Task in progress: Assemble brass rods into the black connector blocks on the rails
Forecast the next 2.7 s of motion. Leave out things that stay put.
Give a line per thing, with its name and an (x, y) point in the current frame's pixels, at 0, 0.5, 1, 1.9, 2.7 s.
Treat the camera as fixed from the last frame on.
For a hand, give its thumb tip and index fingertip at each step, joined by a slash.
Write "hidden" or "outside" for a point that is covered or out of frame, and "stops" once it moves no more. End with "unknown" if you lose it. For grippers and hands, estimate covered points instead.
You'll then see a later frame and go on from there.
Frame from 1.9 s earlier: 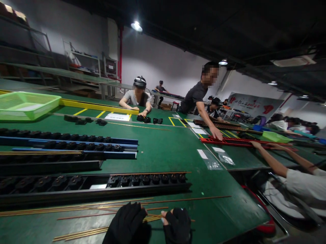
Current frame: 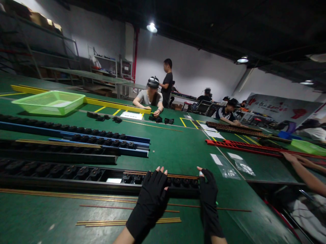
left hand: (164, 187)/(167, 173) (164, 187)/(167, 174) (163, 187)/(167, 174) (161, 162)/(160, 163) (164, 168)/(162, 169)
right hand: (200, 174)/(197, 171) (179, 200)/(175, 188) (171, 168)/(169, 158) (169, 161)/(169, 155) (174, 154)/(175, 147)

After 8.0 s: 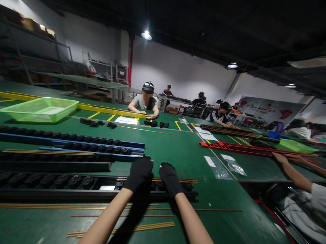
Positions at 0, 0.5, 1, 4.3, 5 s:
left hand: (152, 161)/(150, 162) (145, 168)/(144, 170) (145, 157)/(142, 160) (161, 195)/(158, 176) (155, 189)/(160, 175)

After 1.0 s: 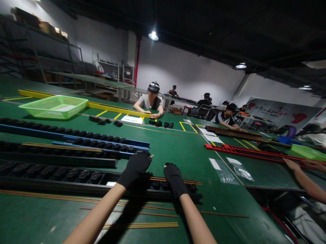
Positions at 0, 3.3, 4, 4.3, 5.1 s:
left hand: (151, 156)/(148, 159) (165, 195)/(162, 176) (160, 189)/(165, 176) (159, 187)/(162, 173) (99, 234)/(98, 212)

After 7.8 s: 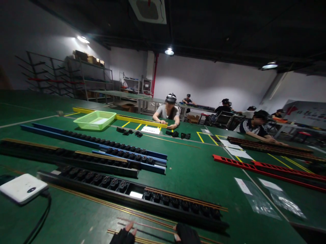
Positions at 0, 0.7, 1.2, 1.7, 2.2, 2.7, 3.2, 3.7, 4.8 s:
reddish copper-toned rod: hidden (186, 204) (185, 201) (184, 203) (179, 201) (179, 201) (183, 201) stops

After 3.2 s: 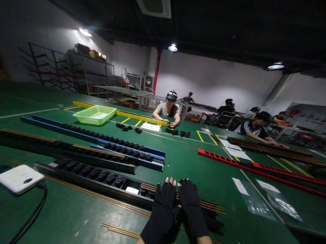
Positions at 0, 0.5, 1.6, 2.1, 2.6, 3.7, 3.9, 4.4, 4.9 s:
right hand: (182, 189)/(179, 183) (181, 187)/(179, 183) (187, 185)/(187, 178) (186, 183)/(187, 177) (196, 184)/(198, 179) (205, 188)/(202, 188) (205, 186)/(202, 181) (191, 184)/(192, 182) (193, 174)/(193, 172)

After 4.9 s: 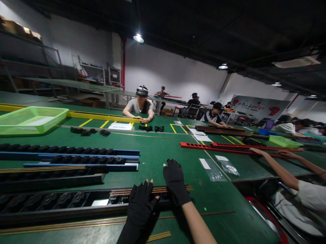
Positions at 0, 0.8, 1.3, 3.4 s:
left hand: (154, 195)/(153, 182) (149, 193)/(151, 184) (149, 178)/(149, 170) (131, 175)/(130, 168)
right hand: (167, 166)/(167, 164) (157, 178)/(156, 179) stops

